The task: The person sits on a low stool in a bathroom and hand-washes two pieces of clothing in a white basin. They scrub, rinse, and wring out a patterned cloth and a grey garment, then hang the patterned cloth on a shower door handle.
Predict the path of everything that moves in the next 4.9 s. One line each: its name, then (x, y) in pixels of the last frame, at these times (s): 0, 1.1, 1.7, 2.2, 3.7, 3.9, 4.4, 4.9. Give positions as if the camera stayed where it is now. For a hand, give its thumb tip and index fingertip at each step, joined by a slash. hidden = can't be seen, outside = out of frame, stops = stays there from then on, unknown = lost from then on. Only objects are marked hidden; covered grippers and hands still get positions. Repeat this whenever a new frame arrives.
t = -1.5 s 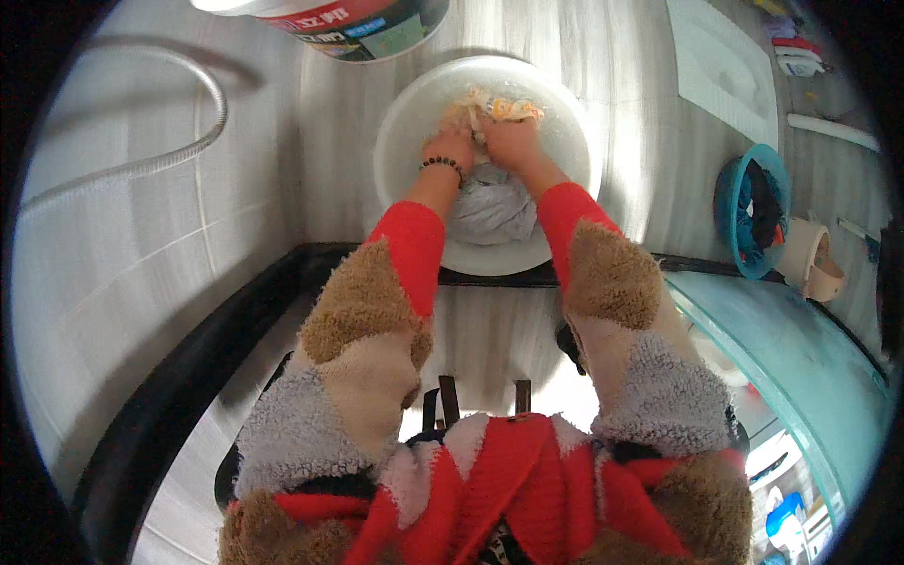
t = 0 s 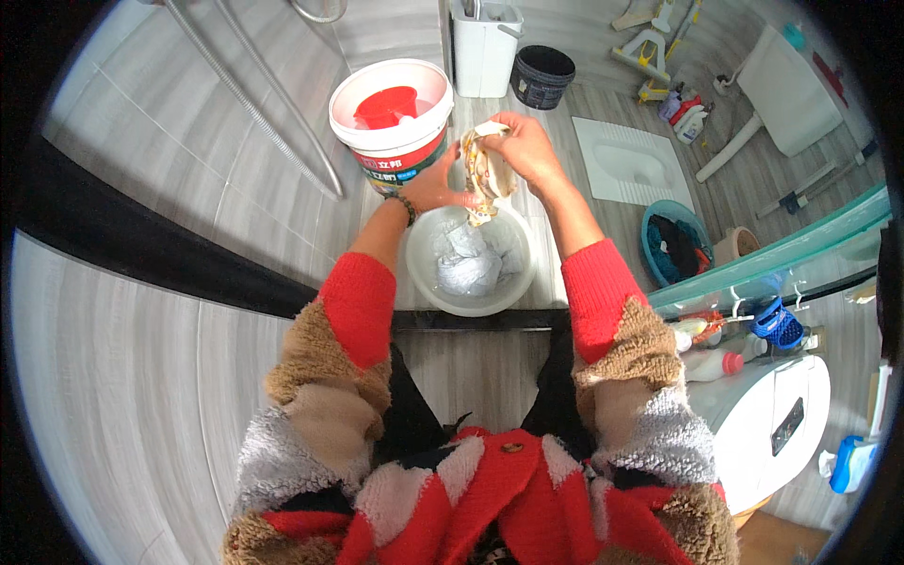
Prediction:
cream cloth with yellow cartoon print: (483, 171) (441, 164) (484, 157) (489, 159) (500, 157) (513, 153) (501, 167) (497, 182)
left hand: (479, 199)/(465, 141) (419, 123)/(472, 134) (498, 173)/(508, 170) (501, 183)/(483, 165) (521, 185)/(494, 173) (515, 160)/(526, 175) (518, 194)/(517, 189) (509, 202)/(496, 201)
right hand: (483, 141)/(482, 135) (453, 147)/(447, 139) (490, 128)/(482, 132) (493, 142)/(501, 140) (512, 106)/(496, 116) (548, 87)/(494, 87) (487, 103)/(466, 107) (495, 128)/(485, 142)

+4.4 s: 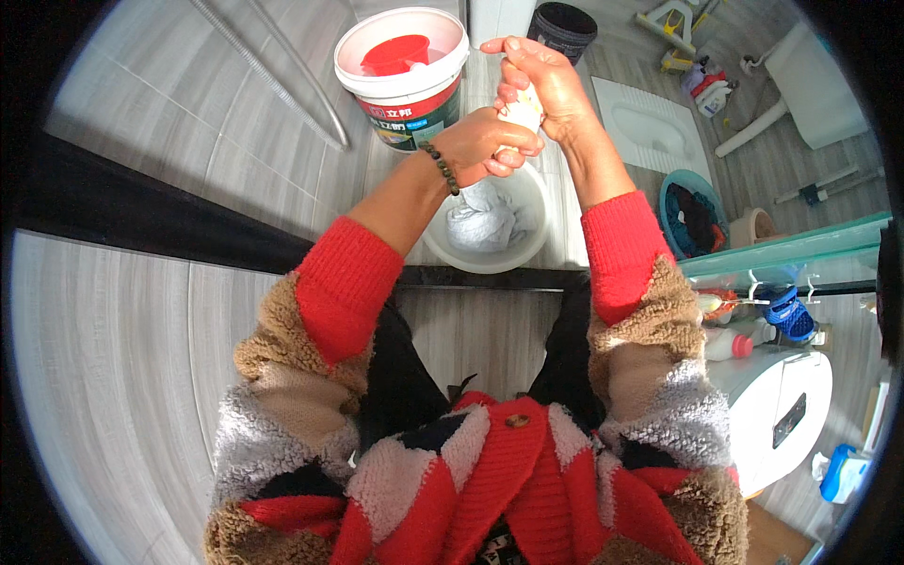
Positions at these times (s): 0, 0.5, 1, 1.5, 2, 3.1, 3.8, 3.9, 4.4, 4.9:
cream cloth with yellow cartoon print: (523, 112) (513, 130) (523, 124) (507, 105) (482, 85) (473, 125) (472, 110) (481, 83) (493, 141) (449, 176)
left hand: (540, 141)/(539, 136) (527, 153)/(514, 152) (536, 134)/(509, 128) (513, 124)/(490, 105) (468, 79)/(470, 75) (468, 77)/(474, 74) (386, 46)/(402, 39) (359, 74)/(369, 65) (446, 106)/(455, 92) (462, 112)/(464, 118)
right hand: (510, 45)/(486, 49) (515, 76)/(503, 89) (538, 77)/(528, 82) (542, 63)/(519, 77) (517, 67)/(506, 67) (513, 81)/(501, 85) (551, 68)/(543, 65) (569, 72)/(561, 68) (499, 86)/(498, 92) (498, 142)/(495, 137)

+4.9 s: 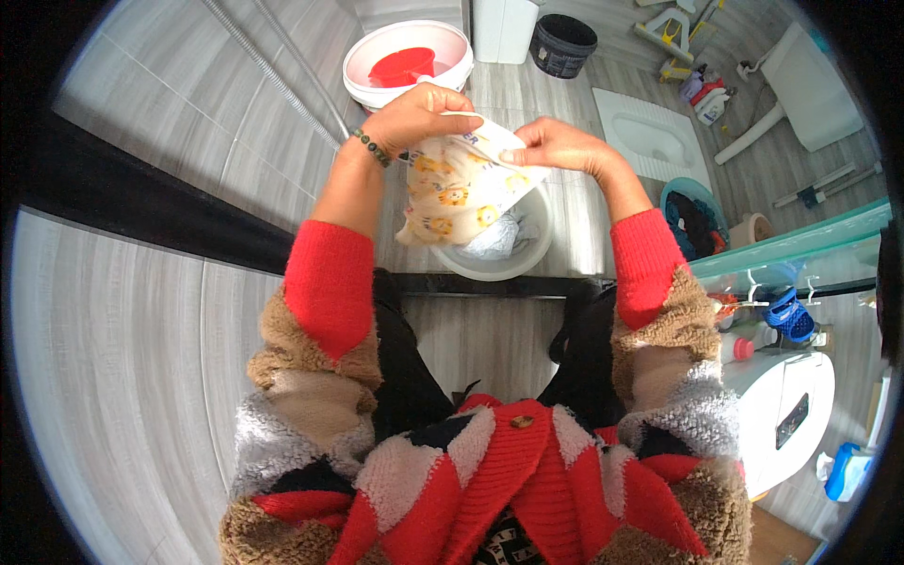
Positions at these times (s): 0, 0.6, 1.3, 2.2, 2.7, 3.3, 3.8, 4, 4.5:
cream cloth with yellow cartoon print: (458, 181) (458, 196) (415, 86) outside outside stops
light grey garment: (496, 240) (496, 240) (496, 240) (496, 240) (496, 240) (499, 230) (501, 228) (501, 222) (491, 226)
left hand: (475, 117)/(477, 124) (449, 108)/(449, 116) outside unknown
right hand: (508, 148)/(504, 142) (544, 131)/(548, 135) (554, 154)/(559, 159) (548, 165)/(554, 170) (560, 177)/(570, 182) (530, 237)/(532, 240) (508, 245)/(512, 243) (485, 246)/(484, 241) (495, 247)/(493, 244)

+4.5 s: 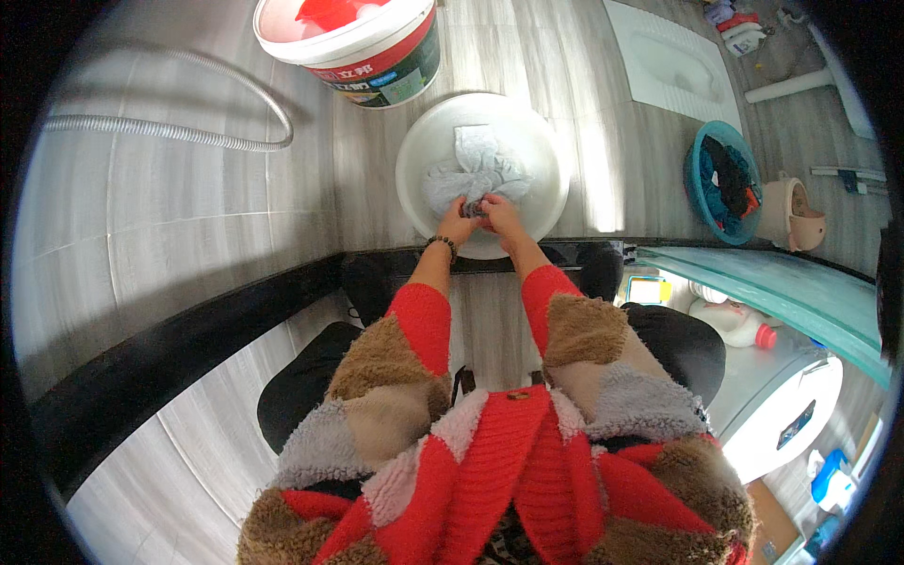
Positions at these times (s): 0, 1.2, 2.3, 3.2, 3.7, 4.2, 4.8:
light grey garment: (476, 172) (486, 191) (472, 217) (485, 193) (499, 232) (484, 272) (453, 210)
left hand: (477, 217)/(465, 199) (402, 80)/(402, 55) (442, 119)/(470, 83) (379, 98)/(387, 87) unknown
right hand: (482, 204)/(479, 196) (576, 97)/(566, 99) (531, 99)/(513, 104) (600, 120)/(605, 109) unknown

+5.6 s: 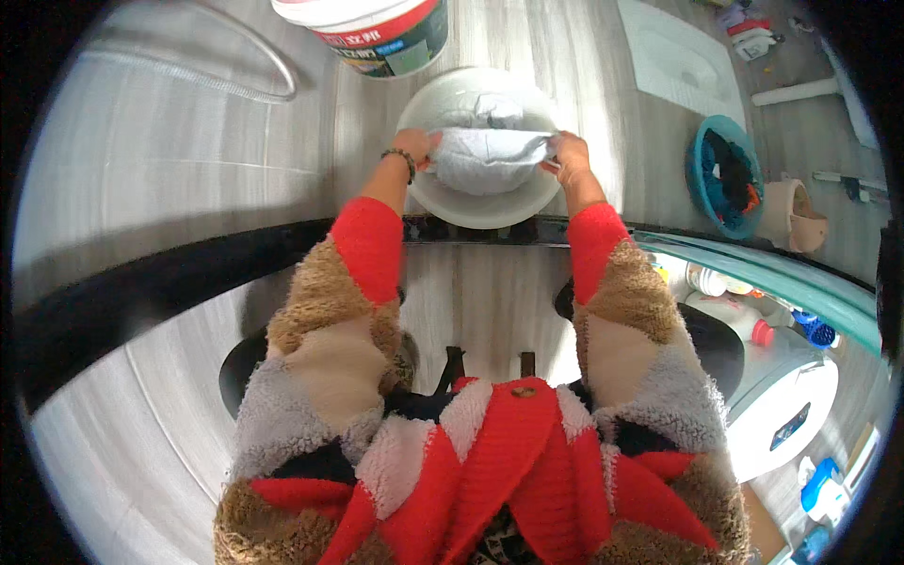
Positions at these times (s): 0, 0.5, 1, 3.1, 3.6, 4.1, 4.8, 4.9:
light grey garment: (489, 150) (495, 109) (504, 49) (541, 37) (512, 33) (501, 54) (471, 140) (475, 141)

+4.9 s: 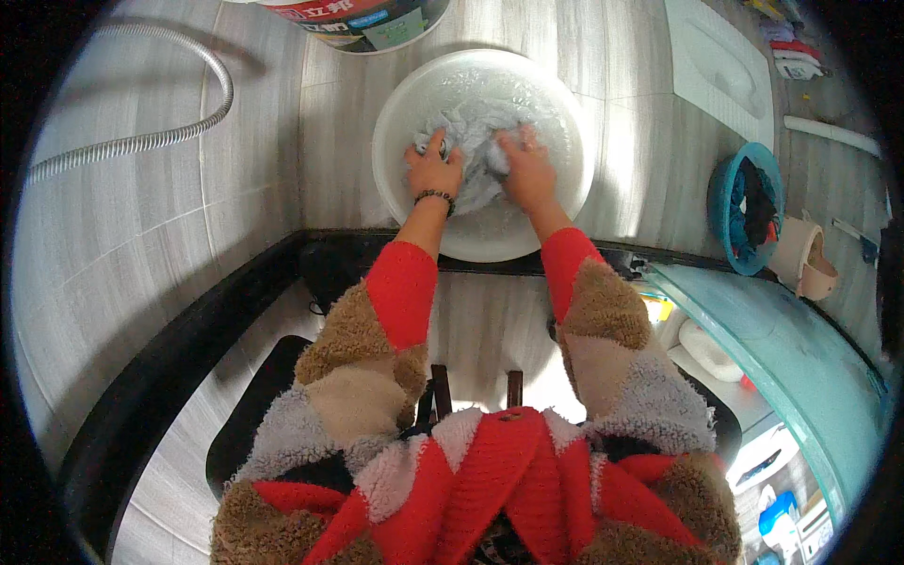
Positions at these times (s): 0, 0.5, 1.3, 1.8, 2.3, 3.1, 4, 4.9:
light grey garment: (475, 153) (467, 151) (485, 139) (446, 157) (483, 149) (457, 141) (463, 145) (470, 145)
left hand: (460, 152)/(434, 133) (434, 121)/(479, 119) (464, 144)/(444, 134) (437, 121)/(470, 119) (460, 137)/(413, 120) (449, 118)/(473, 118) (432, 117)/(462, 128) (454, 136)/(423, 135)
right hand: (506, 170)/(504, 136) (430, 186)/(453, 165) (507, 160)/(513, 123) (427, 160)/(453, 143) (520, 155)/(542, 129) (437, 141)/(465, 132) (457, 166)/(469, 152) (497, 174)/(495, 133)

